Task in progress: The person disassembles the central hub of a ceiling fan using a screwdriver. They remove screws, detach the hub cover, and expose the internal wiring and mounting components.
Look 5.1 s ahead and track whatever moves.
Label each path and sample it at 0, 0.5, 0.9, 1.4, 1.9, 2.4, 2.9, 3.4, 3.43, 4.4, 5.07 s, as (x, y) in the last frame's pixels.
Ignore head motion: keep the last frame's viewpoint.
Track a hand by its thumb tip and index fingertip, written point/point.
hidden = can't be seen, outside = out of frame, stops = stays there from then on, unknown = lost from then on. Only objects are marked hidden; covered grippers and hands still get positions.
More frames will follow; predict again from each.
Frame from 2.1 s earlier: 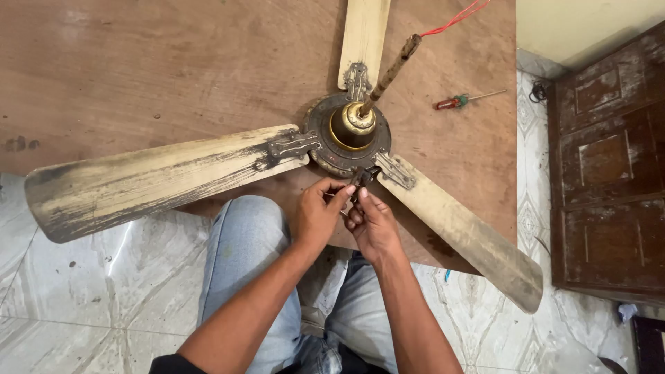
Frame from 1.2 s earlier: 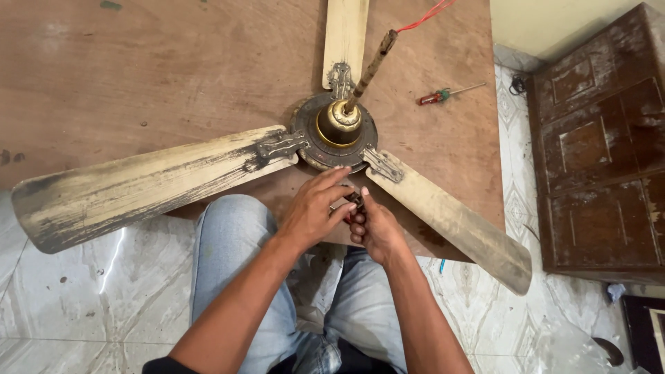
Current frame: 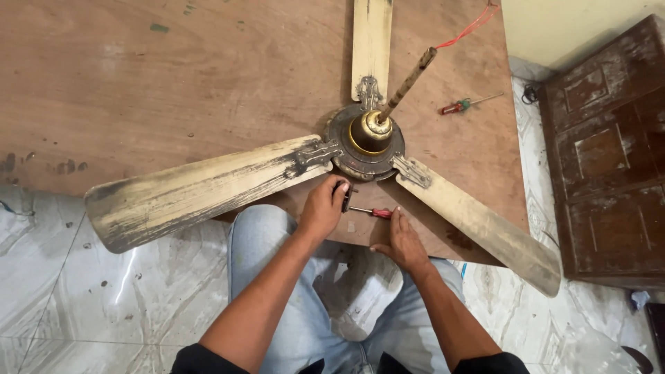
dark metal shackle clamp: (344, 195) (336, 196) (347, 198) (370, 148) (371, 141) (372, 145) stops
left hand: (345, 185)/(345, 185) (335, 184)/(336, 183) (346, 183)/(350, 185) (371, 134)/(376, 133) (370, 133)/(374, 131) (367, 132)/(372, 137) (370, 134)/(373, 138) (370, 133)/(371, 134) stops
right hand: (371, 248)/(399, 207) (372, 250)/(406, 211) (385, 214)/(383, 202) (413, 133)/(409, 133) (393, 135)/(386, 132) (393, 141)/(390, 141) (386, 147)/(386, 145) (382, 150)/(381, 143) (382, 151)/(381, 143) stops

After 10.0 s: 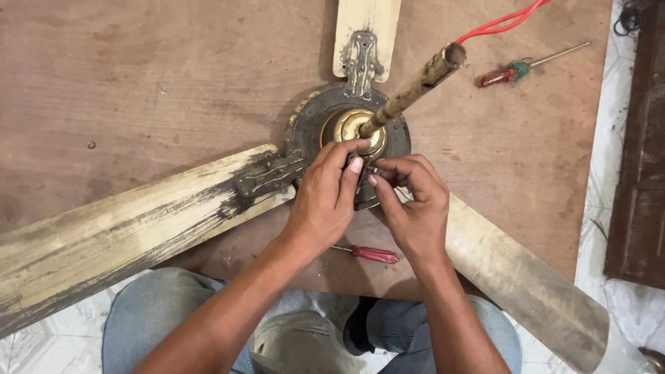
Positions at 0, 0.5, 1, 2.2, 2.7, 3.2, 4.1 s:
left hand: (358, 156)/(365, 142) (357, 158)/(363, 142) (358, 158)/(365, 144) (367, 171)/(369, 144) (360, 167)/(365, 144) stops
right hand: (373, 179)/(380, 164) (372, 178)/(380, 161) (377, 176)/(378, 165) (386, 172)/(382, 169) (379, 176)/(380, 166) (383, 174)/(381, 165) (379, 178)/(380, 165)

